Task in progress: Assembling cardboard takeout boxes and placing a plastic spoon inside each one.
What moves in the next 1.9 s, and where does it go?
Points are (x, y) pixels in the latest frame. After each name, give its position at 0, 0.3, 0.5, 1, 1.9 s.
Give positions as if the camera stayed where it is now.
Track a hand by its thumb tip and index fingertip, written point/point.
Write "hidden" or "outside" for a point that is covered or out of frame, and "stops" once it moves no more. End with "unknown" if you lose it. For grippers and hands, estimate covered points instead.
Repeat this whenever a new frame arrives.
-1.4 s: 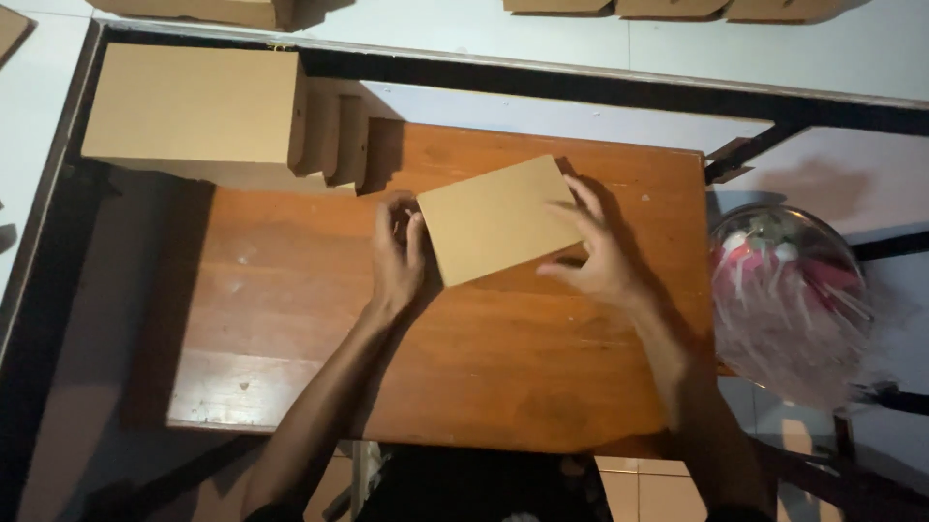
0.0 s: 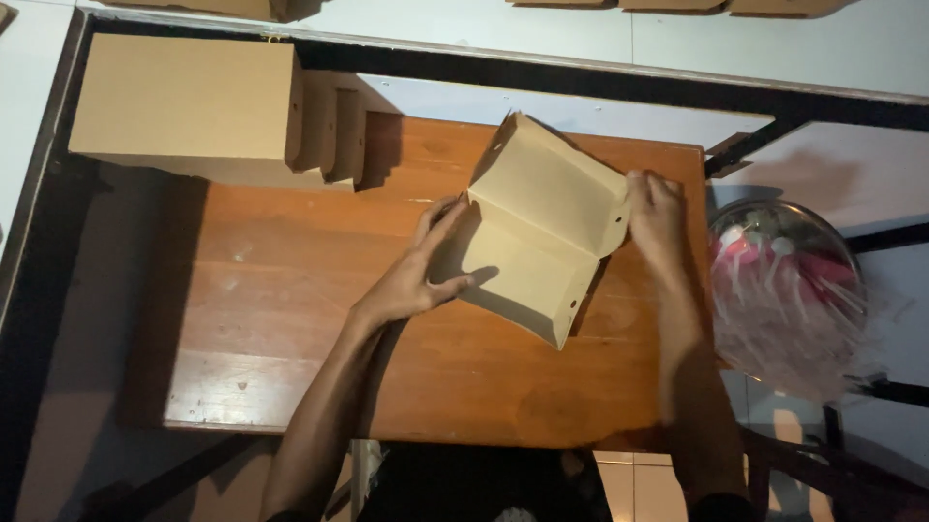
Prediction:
brown cardboard takeout box: (540, 232) (547, 223) (542, 217) (537, 207) (541, 206)
pink plastic spoon in clear wrapper: hidden hidden hidden (751, 263) (712, 217)
right hand: (631, 172)/(627, 184) (775, 215)/(783, 223) (743, 267)/(762, 277) (747, 278)/(765, 293) (810, 255)/(804, 233)

